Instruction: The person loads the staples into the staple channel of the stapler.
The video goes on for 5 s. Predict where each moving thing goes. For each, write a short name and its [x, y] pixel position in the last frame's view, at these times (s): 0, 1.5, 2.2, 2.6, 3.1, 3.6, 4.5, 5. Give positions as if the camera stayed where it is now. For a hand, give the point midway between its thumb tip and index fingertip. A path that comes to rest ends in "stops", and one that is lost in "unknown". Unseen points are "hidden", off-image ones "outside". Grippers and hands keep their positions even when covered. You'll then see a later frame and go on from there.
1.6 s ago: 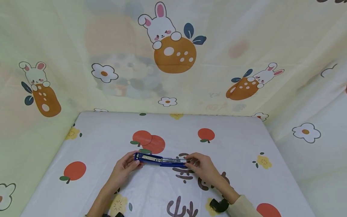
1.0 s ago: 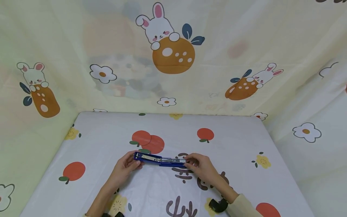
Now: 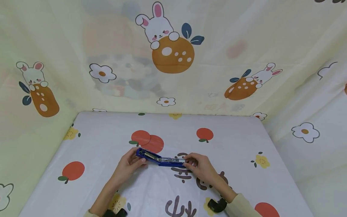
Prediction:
blue stapler: [162, 160] [167, 159] [168, 159] [170, 159] [171, 159] stops
left hand: [152, 153] [165, 154] [167, 155] [169, 155] [172, 156] [174, 156] stops

